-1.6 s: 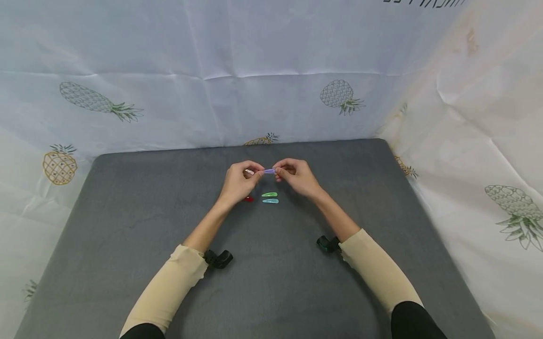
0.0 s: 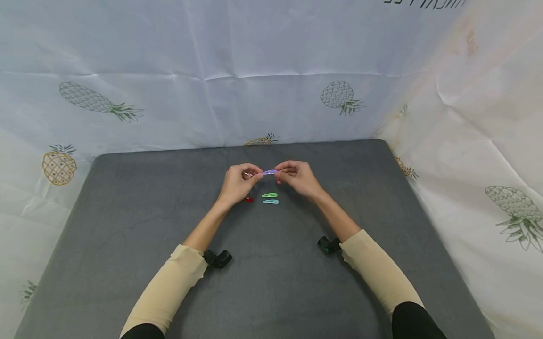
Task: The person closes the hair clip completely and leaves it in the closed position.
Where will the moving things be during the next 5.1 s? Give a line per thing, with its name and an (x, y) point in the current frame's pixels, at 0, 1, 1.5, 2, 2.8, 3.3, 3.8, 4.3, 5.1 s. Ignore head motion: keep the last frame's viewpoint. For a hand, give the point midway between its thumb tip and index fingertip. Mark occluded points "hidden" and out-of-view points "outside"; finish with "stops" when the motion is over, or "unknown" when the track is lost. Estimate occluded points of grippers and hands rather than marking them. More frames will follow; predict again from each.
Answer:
purple hair clip: (270, 172) (269, 179) (270, 183) (269, 185) stops
left hand: (262, 175) (262, 181) (262, 184) (262, 187) stops
right hand: (274, 173) (275, 180) stops

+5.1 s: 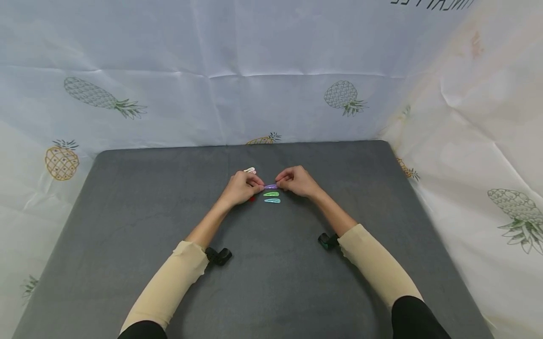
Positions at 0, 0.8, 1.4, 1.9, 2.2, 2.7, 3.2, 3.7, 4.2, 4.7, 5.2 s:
left hand: (262, 188) (243, 180) (239, 175) (244, 176) (244, 176) (244, 176) (242, 175) (243, 174) (244, 173) (245, 169) (246, 168)
right hand: (276, 183) (267, 175) (257, 172) (252, 172) (252, 172) (252, 173) (252, 173) (251, 172) (252, 171) stops

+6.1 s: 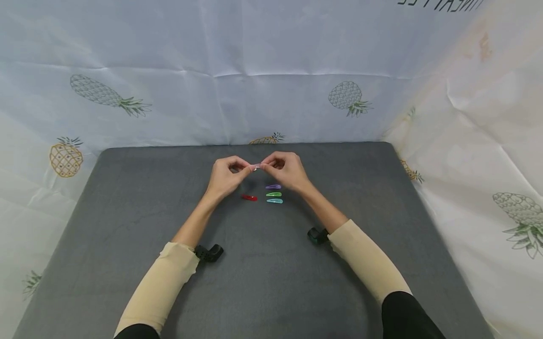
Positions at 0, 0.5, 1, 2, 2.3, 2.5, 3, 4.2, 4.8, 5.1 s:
pink hair clip: (256, 166) (257, 164) (258, 164) (264, 165) (266, 167) (267, 168) (267, 172) (257, 184) stops
left hand: (251, 169) (250, 167) (251, 166) (257, 168) (258, 170) (259, 171) (259, 174) (249, 184) stops
right hand: (260, 167) (261, 166) (263, 166) (270, 168) (272, 168) (273, 168) (273, 174) (262, 185) stops

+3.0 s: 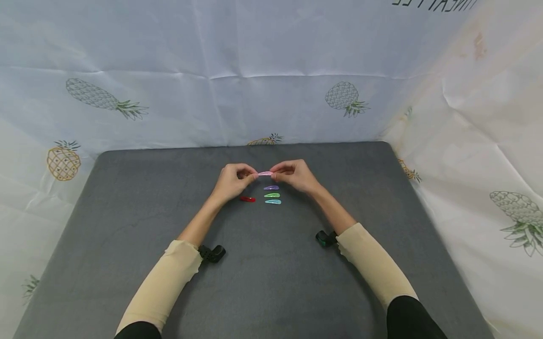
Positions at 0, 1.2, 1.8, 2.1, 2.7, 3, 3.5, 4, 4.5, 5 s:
pink hair clip: (265, 173) (255, 185) stops
left hand: (257, 176) (247, 185) (246, 187) (246, 187) (246, 187) (244, 188) (242, 192) (241, 195) (241, 198) (242, 202)
right hand: (271, 175) (260, 186) (260, 187) (260, 188) (259, 186) (257, 185) (251, 193) (248, 201) stops

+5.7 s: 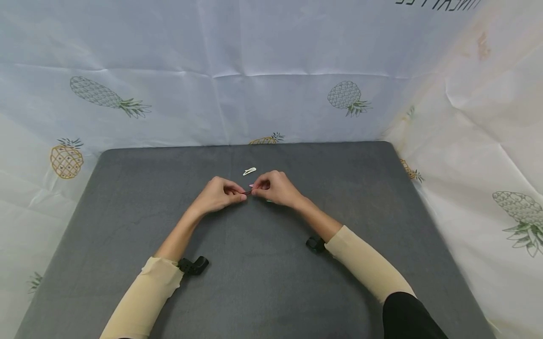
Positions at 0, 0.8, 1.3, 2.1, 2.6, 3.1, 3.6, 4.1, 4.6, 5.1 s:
red hair clip: (249, 192) (252, 179) (253, 180) (254, 183) (256, 187) (255, 189) (256, 190) stops
left hand: (244, 198) (246, 181) (246, 183) (245, 184) (249, 190) (248, 191) (248, 193) stops
right hand: (251, 193) (255, 178) (258, 178) (259, 184) (260, 188) (260, 192) stops

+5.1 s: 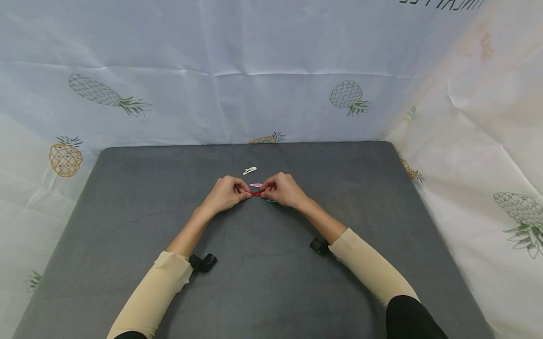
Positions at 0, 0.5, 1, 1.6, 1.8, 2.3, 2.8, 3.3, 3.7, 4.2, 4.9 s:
left hand: (249, 195) (249, 190) (245, 179) stops
right hand: (259, 193) (258, 187) (257, 176) stops

